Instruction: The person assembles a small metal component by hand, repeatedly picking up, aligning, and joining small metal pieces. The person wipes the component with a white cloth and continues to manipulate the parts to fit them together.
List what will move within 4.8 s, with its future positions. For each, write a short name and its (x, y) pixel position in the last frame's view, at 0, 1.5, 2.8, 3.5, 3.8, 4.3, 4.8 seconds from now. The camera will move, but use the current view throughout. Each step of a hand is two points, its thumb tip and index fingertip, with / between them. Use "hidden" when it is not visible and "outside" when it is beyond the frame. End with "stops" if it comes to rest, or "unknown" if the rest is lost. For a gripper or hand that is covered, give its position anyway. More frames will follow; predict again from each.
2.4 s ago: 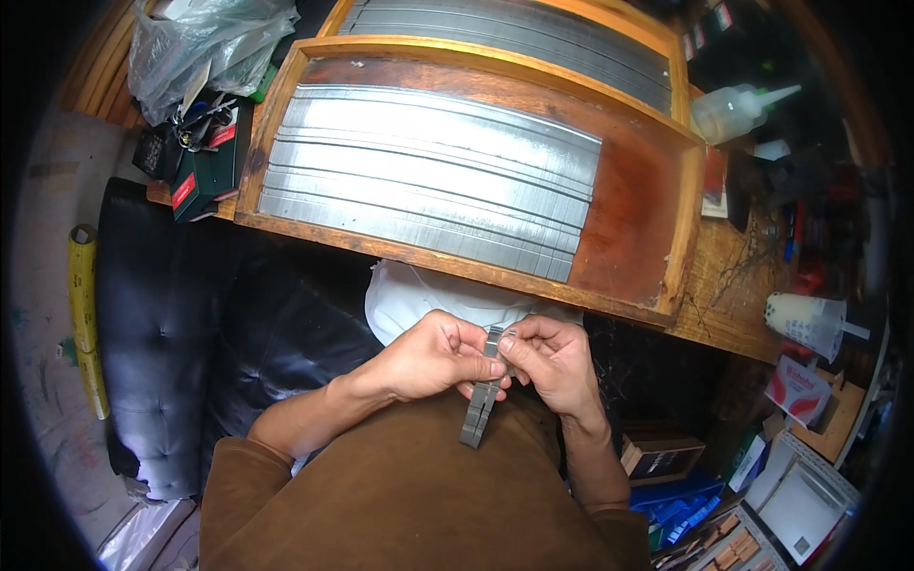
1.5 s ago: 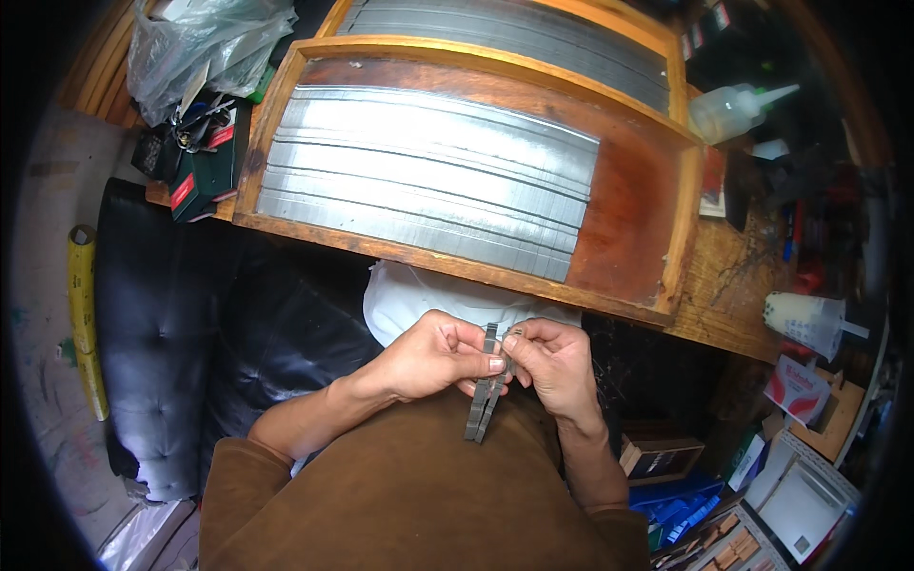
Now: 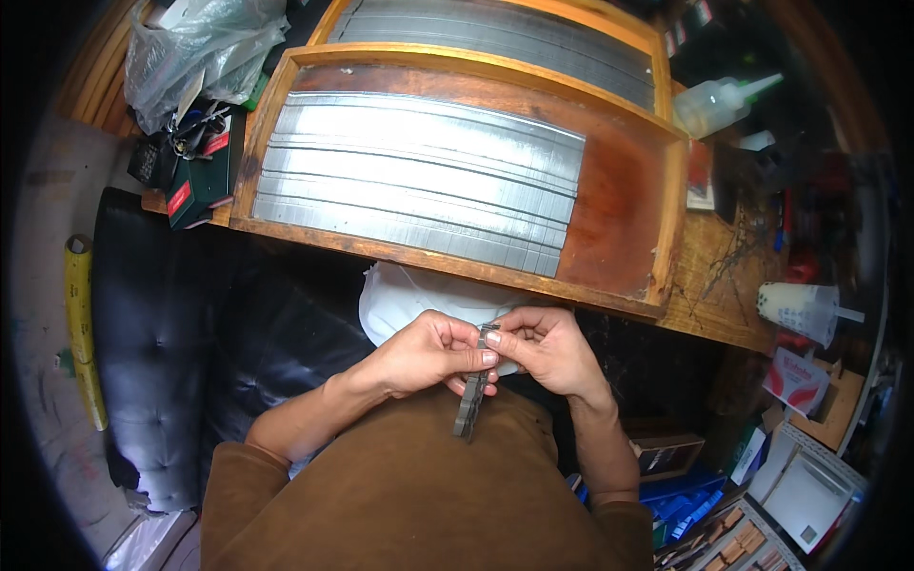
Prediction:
stack of thin metal needles: (474, 381) (474, 346) (486, 369) (478, 379) stops
left hand: (493, 356)/(498, 362) (477, 316)/(481, 310) (501, 350)/(505, 356) (492, 363)/(499, 365) stops
right hand: (491, 337)/(486, 334) (495, 382)/(497, 368) (510, 346)/(510, 335) (494, 350)/(492, 327) (495, 348)/(499, 325) stops

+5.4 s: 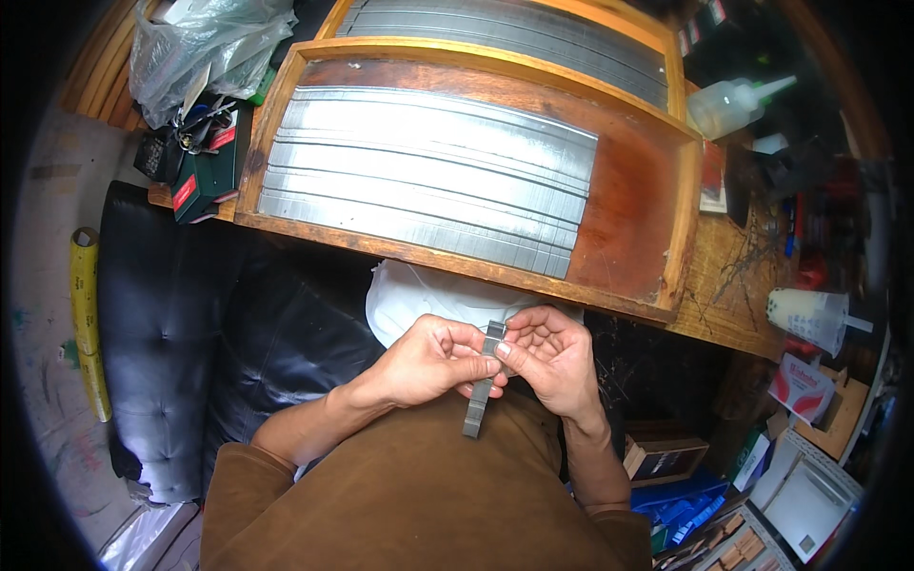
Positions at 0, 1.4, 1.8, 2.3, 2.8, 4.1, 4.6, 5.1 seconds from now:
left hand: (499, 362)/(505, 363) (501, 359)/(508, 356) (502, 364)/(511, 361) (504, 355)/(507, 362) (503, 340)/(504, 346) (498, 361)/(507, 356) (480, 356)/(501, 344) (477, 354)/(497, 342)
right hand: (503, 347)/(510, 324) (770, 334)/(763, 322) (519, 341)/(514, 334) (502, 340)/(496, 336) (499, 322)/(493, 310) (492, 343)/(489, 324) (484, 358)/(488, 346) (478, 356)/(484, 345)

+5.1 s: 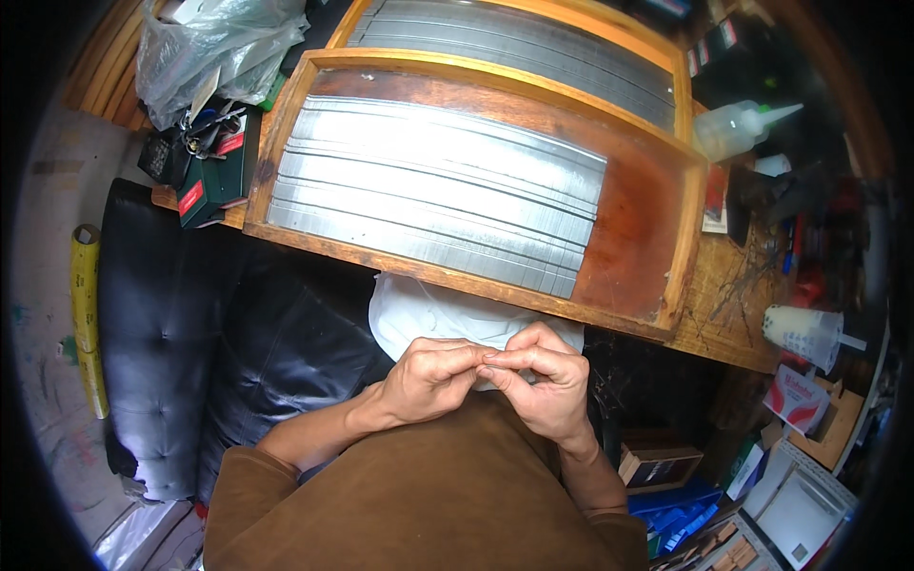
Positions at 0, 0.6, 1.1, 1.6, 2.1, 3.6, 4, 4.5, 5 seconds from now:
stack of thin metal needles: hidden (486, 390) (488, 388) (489, 388) (493, 392) (498, 366) hidden hidden hidden
left hand: (481, 367)/(501, 356) (500, 372)/(502, 374) (501, 372)/(502, 374) (502, 368)/(507, 371) (506, 372)/(512, 371) (513, 334)/(514, 341) (474, 358)/(491, 346) (470, 367)/(485, 354) (453, 369)/(475, 358)
right hand: (482, 370)/(489, 359) (497, 355)/(495, 330) (497, 353)/(496, 332) (501, 350)/(501, 329) (509, 353)/(505, 340) (510, 325)/(502, 318) (481, 361)/(485, 346) (470, 372)/(479, 356) (468, 374)/(471, 362)

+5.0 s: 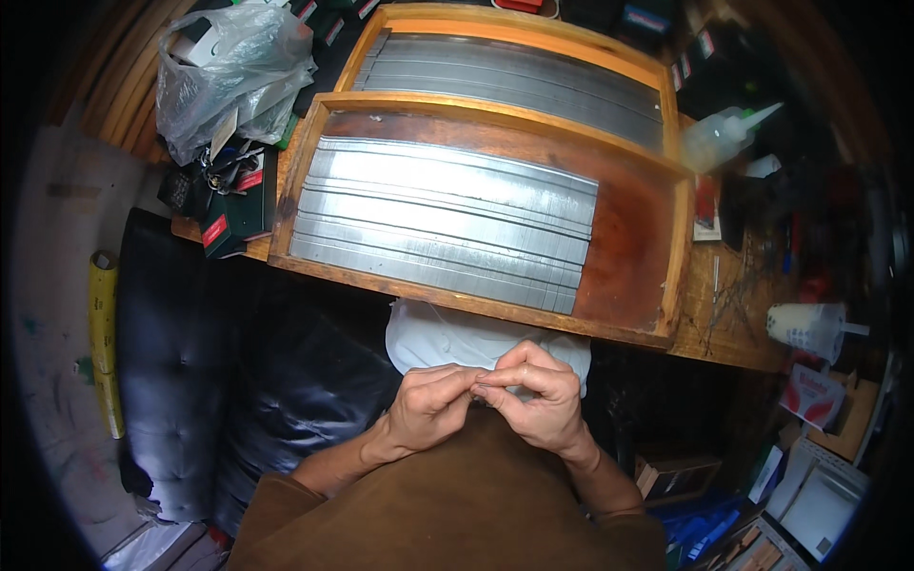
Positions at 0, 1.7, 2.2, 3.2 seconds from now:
stack of thin metal needles: hidden (639, 377) (531, 389) (524, 378)
left hand: (467, 386)/(487, 375) (567, 398)/(570, 369) (519, 334)/(539, 360) (535, 369)/(535, 370)
right hand: (480, 389)/(483, 378) (603, 400)/(618, 399) (525, 427)/(540, 417) (513, 420)/(529, 412)

